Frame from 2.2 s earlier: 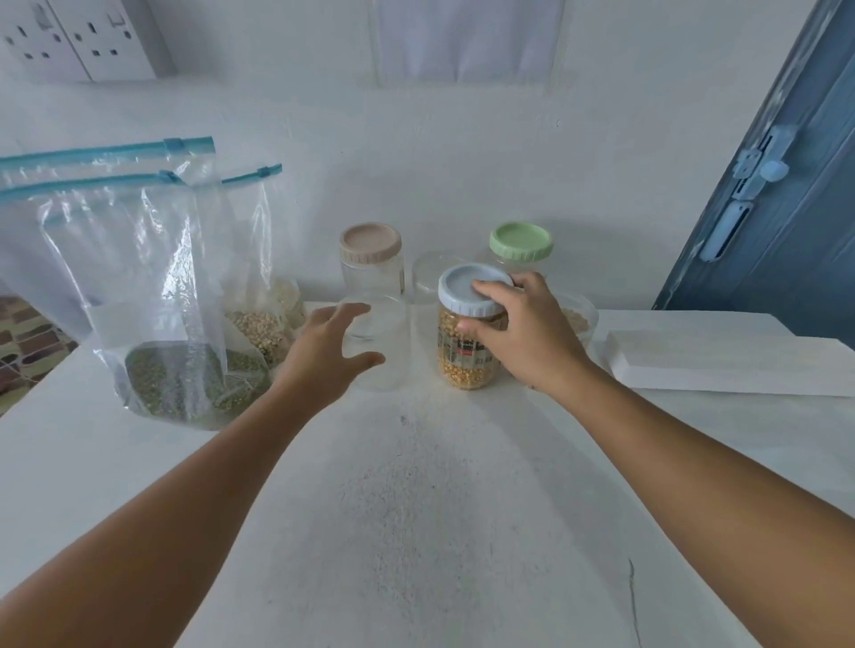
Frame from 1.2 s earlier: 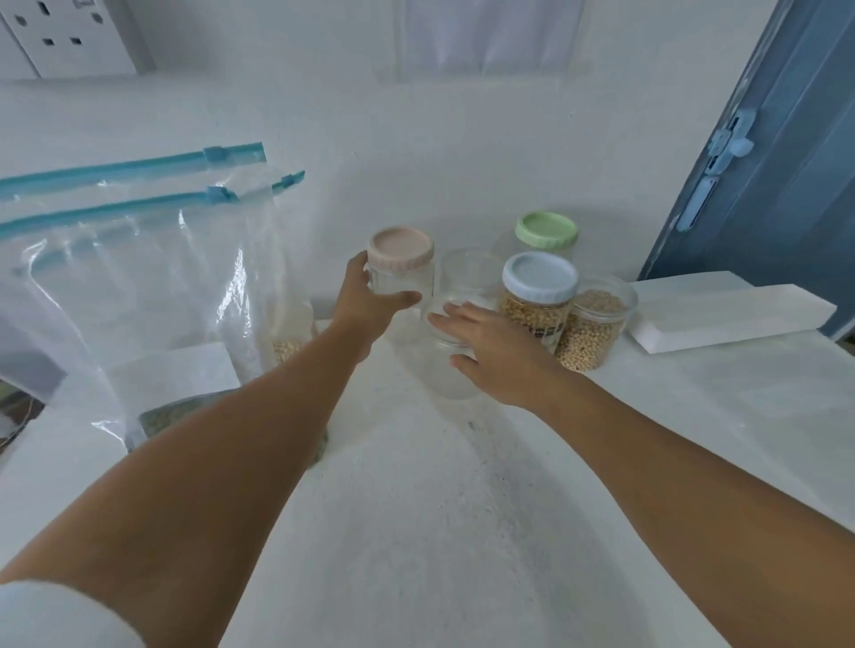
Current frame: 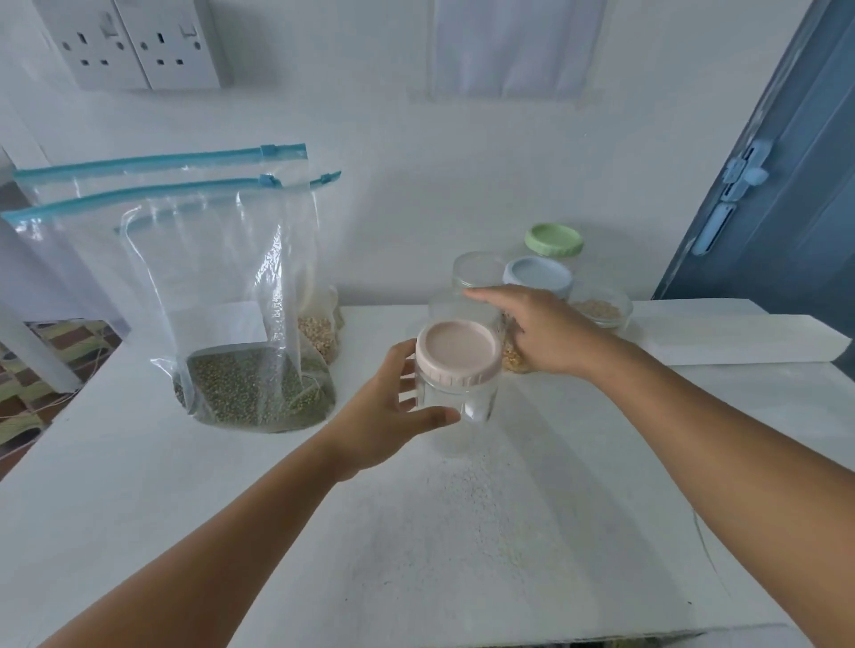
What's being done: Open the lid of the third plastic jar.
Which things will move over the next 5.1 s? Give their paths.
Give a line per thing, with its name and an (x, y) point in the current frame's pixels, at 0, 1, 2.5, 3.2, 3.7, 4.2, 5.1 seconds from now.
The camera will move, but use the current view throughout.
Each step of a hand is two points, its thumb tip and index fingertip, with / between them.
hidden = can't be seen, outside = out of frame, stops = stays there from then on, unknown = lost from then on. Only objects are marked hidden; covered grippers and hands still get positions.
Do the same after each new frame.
pink screw lid: (458, 351) (476, 348) (495, 347) (500, 347) stops
clear plastic jar with label: (457, 404) (474, 401) (490, 403) (494, 403) stops
left hand: (460, 415)/(434, 344) (493, 409)/(457, 328) (498, 407)/(474, 338) (511, 409)/(483, 332) (504, 405)/(481, 333) stops
right hand: (518, 328)/(467, 293) (463, 378)/(477, 327) (474, 367)/(485, 304) (483, 372)/(485, 306) (494, 380)/(485, 303) (491, 384)/(488, 297) (486, 380)/(480, 308)

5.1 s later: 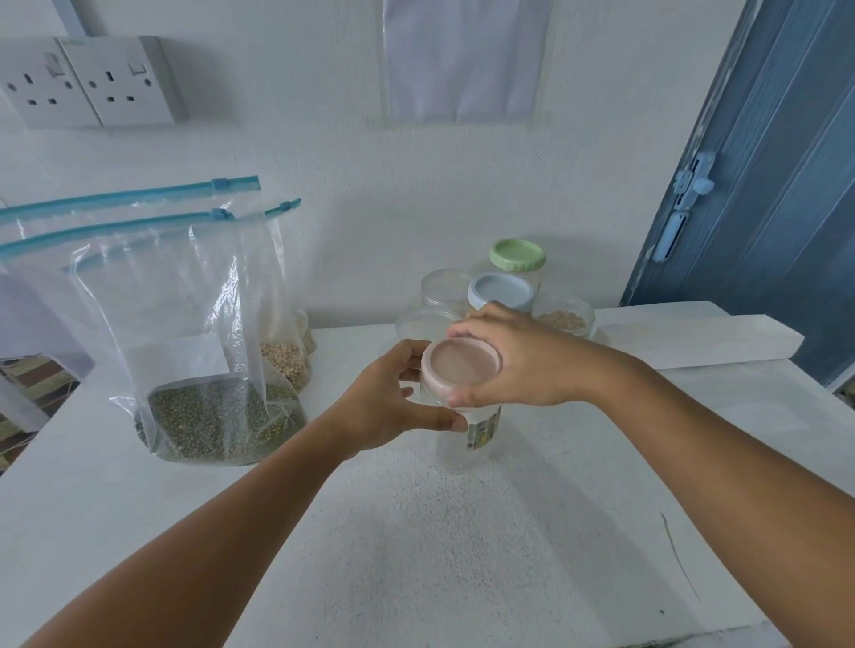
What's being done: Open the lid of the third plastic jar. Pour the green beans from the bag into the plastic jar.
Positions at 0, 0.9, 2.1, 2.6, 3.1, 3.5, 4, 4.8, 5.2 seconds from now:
pink screw lid: (461, 366) (461, 367) (466, 345) (540, 428) (531, 439) stops
zip bag of green beans: (184, 347) (184, 347) (184, 347) (184, 347) (184, 347) (184, 347) (184, 347) (295, 332) (311, 342)
left hand: (465, 425)/(445, 355) (462, 426)/(444, 354) (460, 428)/(442, 356) (462, 428)/(444, 358) (448, 431)/(412, 346) (260, 393)/(217, 356) (67, 328)/(79, 325) (164, 260)/(156, 250) (196, 272)/(192, 263)
right hand: (447, 401)/(441, 328) (463, 407)/(443, 316) (474, 387)/(438, 307) (531, 456)/(553, 405) (547, 395)/(559, 359) (375, 324)/(370, 281) (187, 319)/(181, 297) (351, 269)/(332, 254) (396, 241)/(406, 238)

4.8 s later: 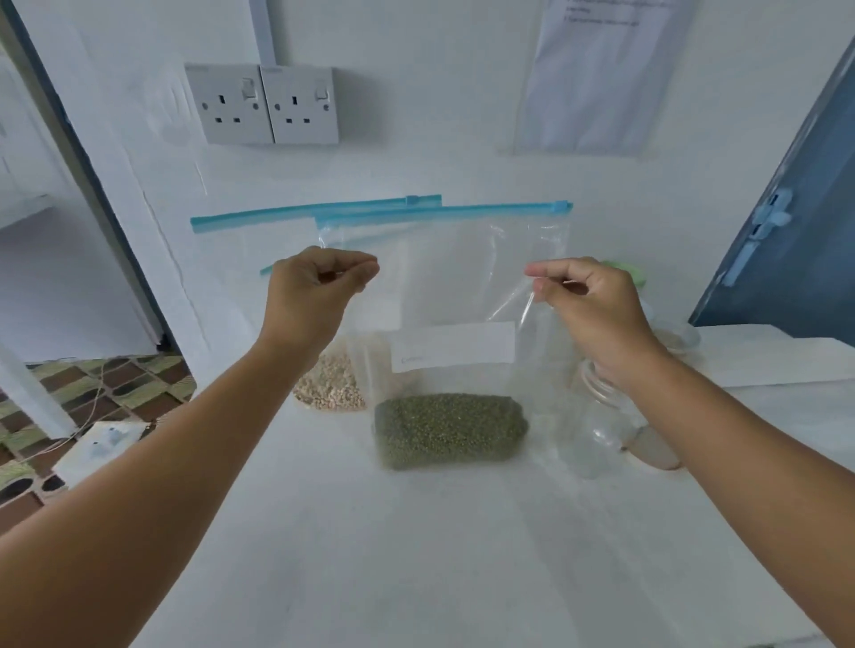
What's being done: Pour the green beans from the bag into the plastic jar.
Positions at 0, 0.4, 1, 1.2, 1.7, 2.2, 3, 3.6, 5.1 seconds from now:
zip bag of green beans: (449, 339) (460, 349) (466, 359) (468, 359) (466, 361) (468, 362) (468, 366) (470, 371) (453, 375)
left hand: (372, 268)/(371, 259) (394, 280)/(394, 271) (534, 243)/(520, 221) (589, 230)/(580, 211) (543, 236)/(539, 229) (490, 242)/(486, 234) (359, 249)/(356, 237) (371, 262)/(363, 233) (384, 197)/(397, 228)
right hand: (535, 282)/(528, 268) (581, 258)/(586, 256) (569, 263)/(575, 262) (571, 259)/(574, 259) (572, 259)/(575, 258) (574, 257)/(575, 253) (588, 263)/(588, 260) (476, 269)/(478, 276) (517, 207)/(520, 225)

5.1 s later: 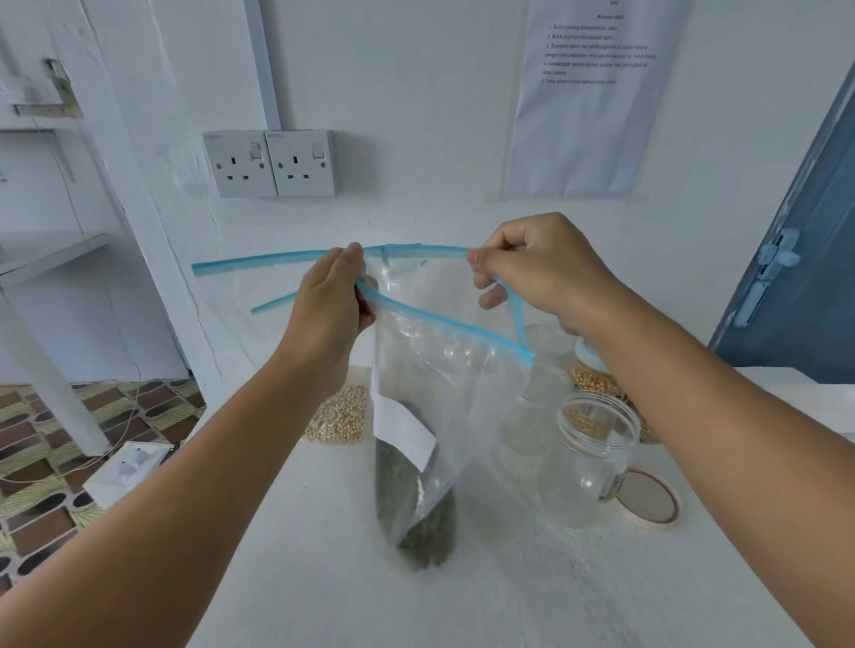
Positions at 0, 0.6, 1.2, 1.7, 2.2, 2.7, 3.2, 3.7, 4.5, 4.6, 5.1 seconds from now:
zip bag of green beans: (427, 414) (441, 432) (460, 440) (469, 445) (424, 434) (418, 465) stops
left hand: (353, 250)/(361, 278) (419, 353)/(450, 351) (391, 453)/(400, 448) (383, 447)/(393, 437) (335, 403)/(350, 386) (289, 393)/(299, 395) (318, 401)/(313, 386) (330, 394)/(326, 381) (320, 380)/(304, 384) (318, 387)/(303, 384) (303, 370)/(293, 369)
right hand: (477, 258)/(482, 274) (430, 294)/(411, 299) (495, 322)/(456, 322) (511, 343)/(475, 330) (528, 382)/(496, 355) (501, 383)/(484, 366) (519, 387)/(497, 364) (531, 402)/(507, 376) (535, 394)/(511, 371) (533, 395)/(509, 372) (528, 392)/(506, 366)

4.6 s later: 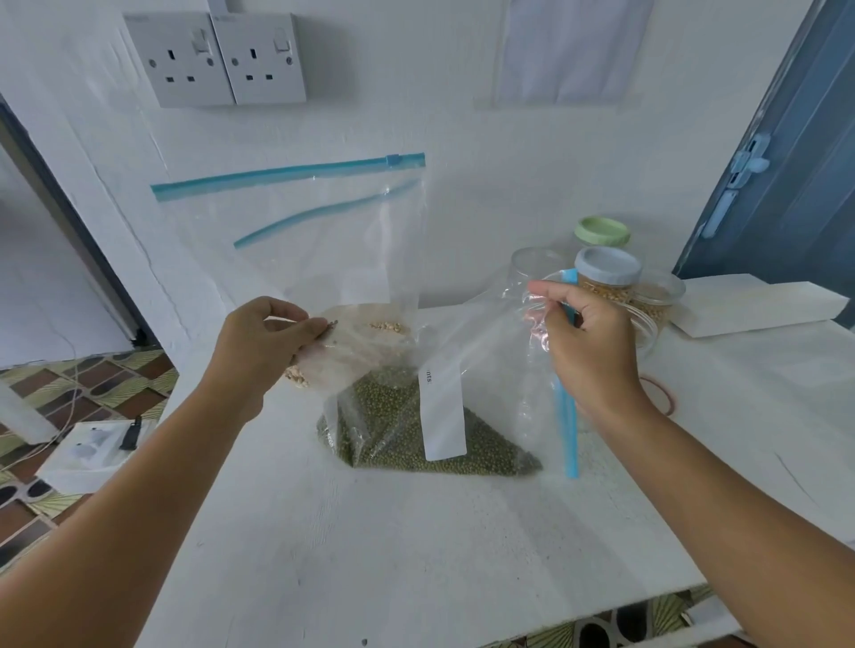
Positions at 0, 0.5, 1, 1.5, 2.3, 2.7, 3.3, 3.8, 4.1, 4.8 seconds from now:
zip bag of green beans: (448, 397) (445, 396) (446, 394) (444, 394) (442, 384) (439, 383) (409, 374) (409, 385) (408, 384) (400, 366)
left hand: (324, 324)/(306, 323) (303, 307)/(289, 308) (320, 314)/(289, 302) (317, 308)/(303, 309) (321, 317)/(323, 324) (332, 351)/(344, 348) (291, 329)/(294, 315) (302, 389)/(306, 362) (298, 361)/(308, 343) (277, 348)/(282, 331)
right hand: (558, 307)/(532, 286) (552, 304)/(528, 281) (554, 299)/(528, 278) (548, 298)/(522, 277) (550, 297)/(525, 273) (550, 295)/(520, 274) (515, 297)/(496, 278) (496, 337)/(475, 316) (498, 339)/(479, 321) (489, 328)/(487, 304)

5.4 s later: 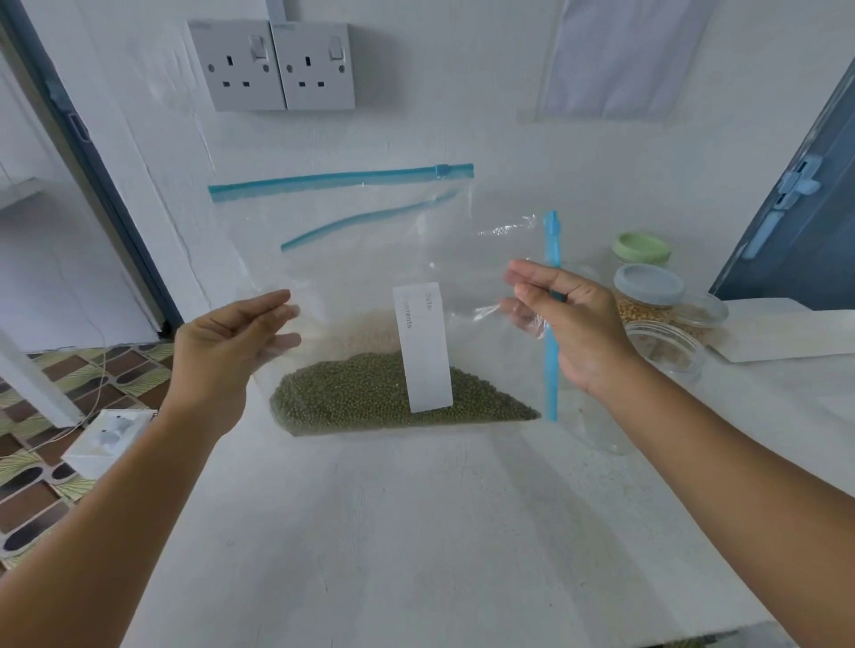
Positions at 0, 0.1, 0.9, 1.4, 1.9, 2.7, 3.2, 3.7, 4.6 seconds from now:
zip bag of green beans: (417, 337) (415, 322) (443, 216) (519, 198) (554, 199) (574, 180) (566, 182) (561, 180) (567, 186)
left hand: (281, 316)/(280, 297) (273, 296)/(275, 279) (275, 156)/(273, 140) (377, 107)/(374, 89) (443, 85)/(439, 67) (473, 21)/outside (466, 27)/(466, 5) (468, 18)/outside (476, 26)/outside
right hand: (521, 293)/(515, 268) (523, 274)/(517, 249) (578, 158)/(574, 126) (660, 150)/(660, 118) (688, 173)/(688, 145) (717, 156)/(714, 128) (709, 160)/(705, 137) (701, 164)/(700, 139) (704, 167)/(703, 140)

